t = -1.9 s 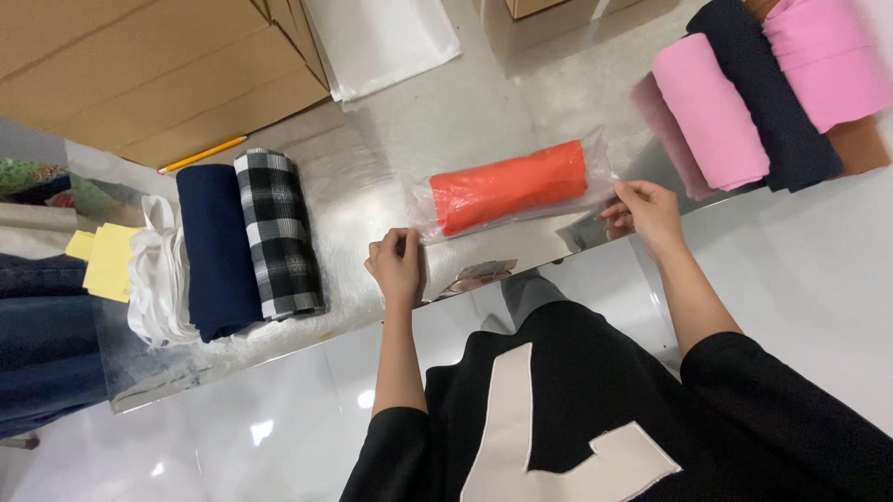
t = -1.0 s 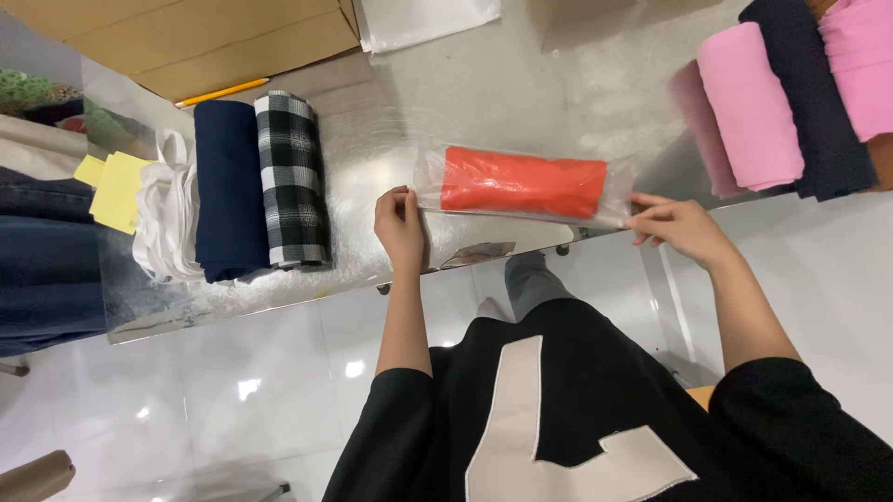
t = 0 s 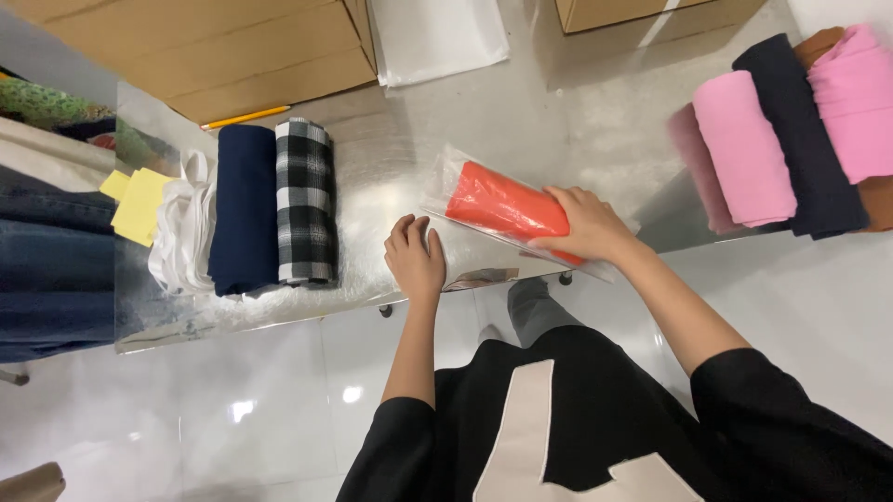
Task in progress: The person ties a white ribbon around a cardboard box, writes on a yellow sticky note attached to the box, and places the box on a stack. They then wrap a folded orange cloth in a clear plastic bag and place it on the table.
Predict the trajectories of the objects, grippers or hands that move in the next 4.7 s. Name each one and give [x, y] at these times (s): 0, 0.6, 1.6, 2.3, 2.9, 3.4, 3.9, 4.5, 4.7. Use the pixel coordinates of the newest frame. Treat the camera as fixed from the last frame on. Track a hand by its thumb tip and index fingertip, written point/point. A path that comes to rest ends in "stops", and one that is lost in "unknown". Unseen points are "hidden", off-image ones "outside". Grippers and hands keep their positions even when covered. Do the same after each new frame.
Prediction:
orange cloth roll in clear plastic bag: [513, 212] [636, 128] [661, 125] stops
clear plastic bag: hidden hidden hidden [459, 149] [480, 183] [478, 186] [523, 175] [528, 153] [533, 141]
clear plastic bag: hidden hidden hidden [442, 120] [457, 193] [454, 207] [503, 161] outside outside
left hand: [433, 232]/[425, 222] [471, 215]/[453, 186] [465, 180]/[447, 151] [409, 172]/[396, 166] [457, 236]/[456, 234] [455, 240]/[462, 234] [421, 116]/[408, 119] outside [457, 10]/outside
right hand: [529, 247]/[545, 189] [636, 167]/[676, 123] [491, 51]/[501, 37] [531, 193]/[537, 205] [458, 256]/[465, 236] [466, 237]/[472, 217] [605, 192]/[607, 173] [545, 220]/[547, 219] [517, 206]/[513, 215]

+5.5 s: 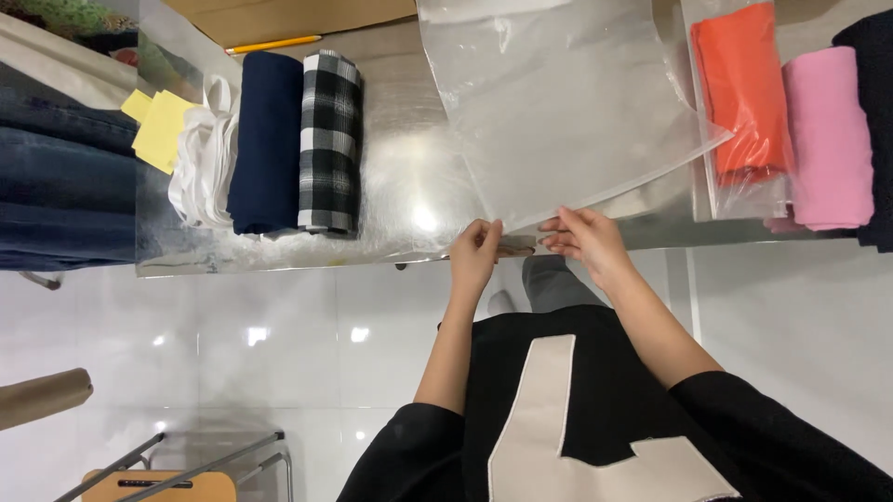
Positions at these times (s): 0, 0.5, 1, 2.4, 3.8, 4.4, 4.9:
clear plastic bag: [583, 123] [571, 151] [547, 160] [544, 159] [526, 129] [576, 98] [578, 122]
left hand: [499, 222]/[500, 236] [499, 253]/[499, 270] [446, 249]/[455, 262] [525, 239]/[518, 213] [499, 193]/[512, 148] [544, 207]/[542, 157] [611, 220]/[608, 159]
right hand: [560, 206]/[557, 219] [501, 249]/[501, 276] [599, 213]/[588, 228] [684, 193]/[669, 214] [501, 128]/[498, 50] [567, 200]/[561, 182] outside

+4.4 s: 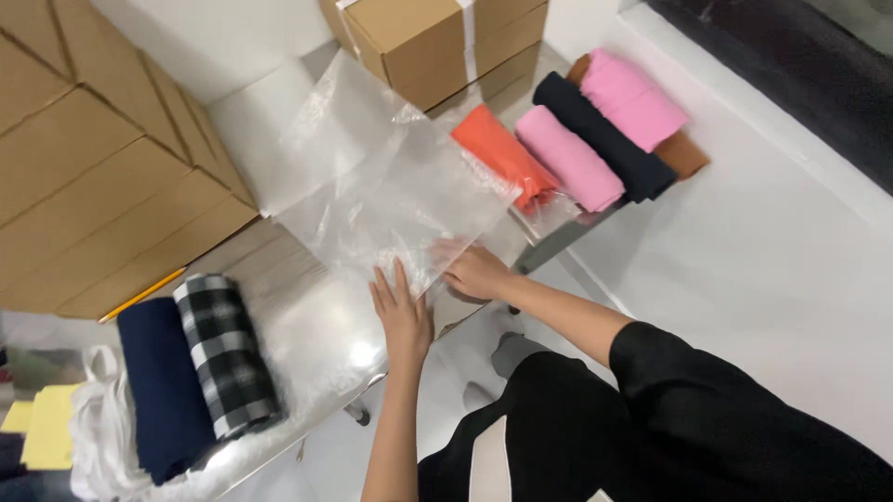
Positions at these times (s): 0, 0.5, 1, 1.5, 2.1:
clear plastic bag: [398, 209] [409, 224] [419, 220] stops
bright pink rolled garment: [633, 100] [633, 100] [626, 82] [560, 144] [430, 302]
left hand: [423, 292]/[399, 259] [479, 274]/[447, 235] [586, 181]/[568, 164] [553, 155]/[518, 164] [394, 284]/[416, 274]
right hand: [440, 278]/[429, 268] [667, 133]/[672, 130] [649, 92]/[645, 114] [567, 184]/[577, 148] [438, 302]/[431, 293]

